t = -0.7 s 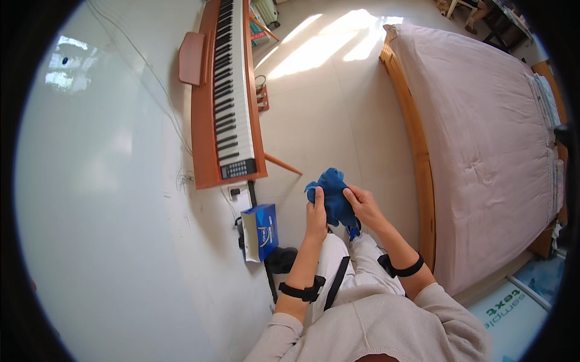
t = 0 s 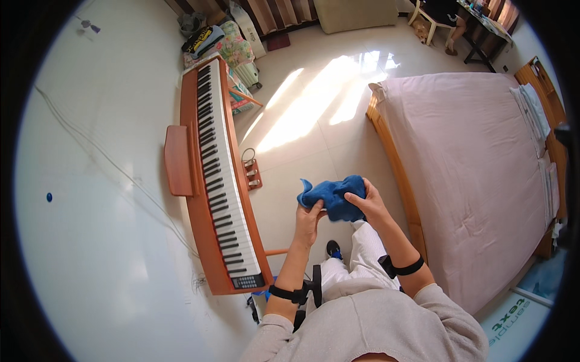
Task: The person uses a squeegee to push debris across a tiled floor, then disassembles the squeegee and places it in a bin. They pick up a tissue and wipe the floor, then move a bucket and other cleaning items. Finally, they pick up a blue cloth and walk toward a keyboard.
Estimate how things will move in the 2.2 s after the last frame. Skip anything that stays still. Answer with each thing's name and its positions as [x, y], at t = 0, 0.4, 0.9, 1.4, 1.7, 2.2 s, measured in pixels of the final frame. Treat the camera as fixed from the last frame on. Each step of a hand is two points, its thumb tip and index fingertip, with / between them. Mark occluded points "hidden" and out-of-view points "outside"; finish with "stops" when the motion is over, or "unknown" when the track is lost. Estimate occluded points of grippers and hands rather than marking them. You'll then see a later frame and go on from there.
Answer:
blue cloth: [335, 197] [325, 109] [314, 57] [302, 26] [301, 18] [297, 17]
left hand: [321, 200]/[316, 191] [299, 112]/[295, 116] [304, 67]/[298, 68] [294, 21]/[293, 25] [280, 21]/[279, 24] [274, 23]/[276, 28]
right hand: [349, 191]/[352, 184] [352, 100]/[353, 102] [315, 41]/[319, 39] [309, 20]/[308, 25] [305, 8]/[301, 17] [295, 14]/[296, 17]

